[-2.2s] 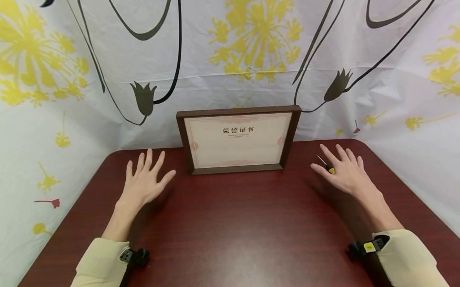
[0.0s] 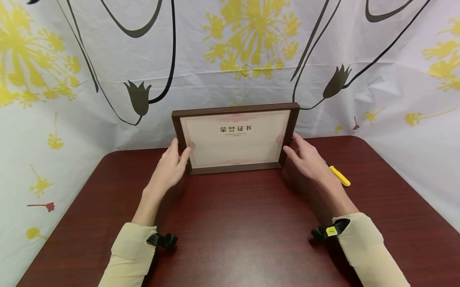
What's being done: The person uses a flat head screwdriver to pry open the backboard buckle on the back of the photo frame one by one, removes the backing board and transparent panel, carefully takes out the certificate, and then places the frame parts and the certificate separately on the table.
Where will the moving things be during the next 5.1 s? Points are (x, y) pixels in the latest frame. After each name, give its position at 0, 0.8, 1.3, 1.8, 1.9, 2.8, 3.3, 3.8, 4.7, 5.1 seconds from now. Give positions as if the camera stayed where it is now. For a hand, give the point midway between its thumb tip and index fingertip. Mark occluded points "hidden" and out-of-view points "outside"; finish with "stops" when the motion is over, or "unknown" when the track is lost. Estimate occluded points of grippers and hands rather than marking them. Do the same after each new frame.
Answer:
brown wooden photo frame: (236, 140) (237, 144) (238, 148) (239, 151) (239, 152) (243, 160) (245, 167) (247, 178) (249, 186) (248, 189)
left hand: (186, 142) (183, 146) (179, 149) (181, 154) (181, 154) (184, 173) (183, 176) (191, 176) (195, 190) (195, 193)
right hand: (291, 139) (297, 141) (297, 143) (303, 147) (303, 146) (307, 162) (313, 164) (305, 168) (301, 175) (298, 183)

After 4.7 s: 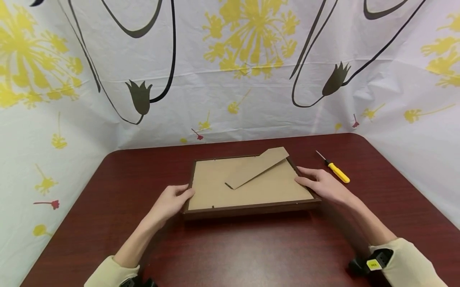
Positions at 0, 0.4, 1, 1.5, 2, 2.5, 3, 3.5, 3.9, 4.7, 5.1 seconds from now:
brown wooden photo frame: (249, 183) (248, 186) (249, 189) (250, 188) (250, 189) (250, 189) (246, 190) (245, 192) stops
left hand: (196, 187) (195, 190) (199, 197) (198, 190) (199, 174) (199, 173) (194, 184) (192, 184) (195, 177) (195, 188) (196, 197)
right hand: (300, 173) (297, 180) (298, 182) (302, 186) (306, 194) (307, 192) (306, 183) (307, 180) (307, 187) (304, 175) (299, 167)

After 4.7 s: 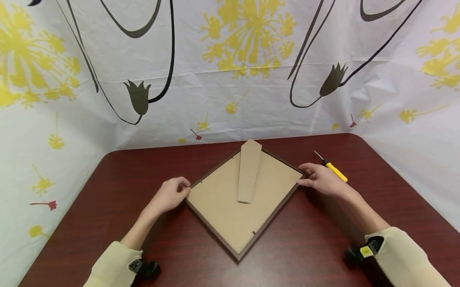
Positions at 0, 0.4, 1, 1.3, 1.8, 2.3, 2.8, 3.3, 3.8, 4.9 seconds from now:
left hand: (194, 188) (194, 197) (208, 180) (209, 182) (210, 195) (215, 200) (216, 184) stops
right hand: (302, 175) (297, 167) (293, 187) (290, 184) (285, 170) (283, 167) (284, 167) (307, 159) (327, 159) (333, 168)

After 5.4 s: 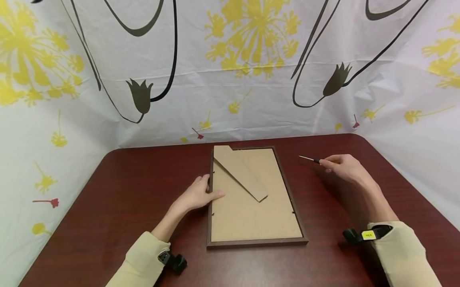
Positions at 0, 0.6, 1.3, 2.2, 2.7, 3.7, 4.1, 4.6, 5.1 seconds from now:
yellow-handled flat head screwdriver: (323, 163) (303, 160) (278, 173) (245, 203) (239, 203) (232, 200) (225, 195) (230, 193) (224, 195)
right hand: (325, 163) (303, 163) (279, 178) (248, 207) (241, 208) (235, 205) (228, 202) (229, 198) (224, 197)

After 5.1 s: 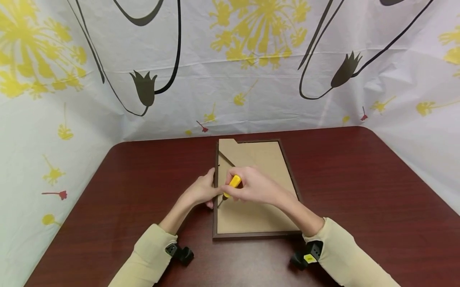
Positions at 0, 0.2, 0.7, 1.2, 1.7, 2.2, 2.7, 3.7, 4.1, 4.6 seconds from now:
yellow-handled flat head screwdriver: (230, 189) (223, 187) (219, 185) (219, 185) (229, 187) (232, 187) (254, 177) (251, 157) (244, 155) (240, 156)
right hand: (230, 191) (223, 189) (216, 188) (216, 190) (227, 192) (231, 191) (255, 175) (254, 155) (246, 154) (244, 153)

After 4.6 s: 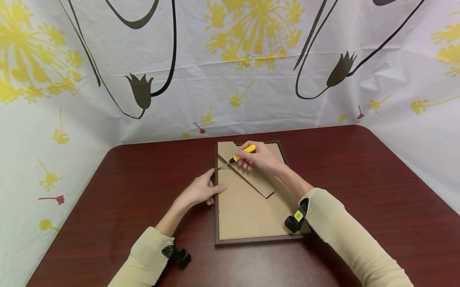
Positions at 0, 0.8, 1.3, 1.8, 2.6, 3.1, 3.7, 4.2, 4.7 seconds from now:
yellow-handled flat head screwdriver: (238, 157) (232, 154) (217, 150) (232, 152) (223, 152) (219, 152) (238, 151) (260, 154) (280, 168)
right hand: (241, 154) (233, 152) (218, 152) (233, 151) (223, 150) (218, 153) (238, 148) (262, 150) (284, 163)

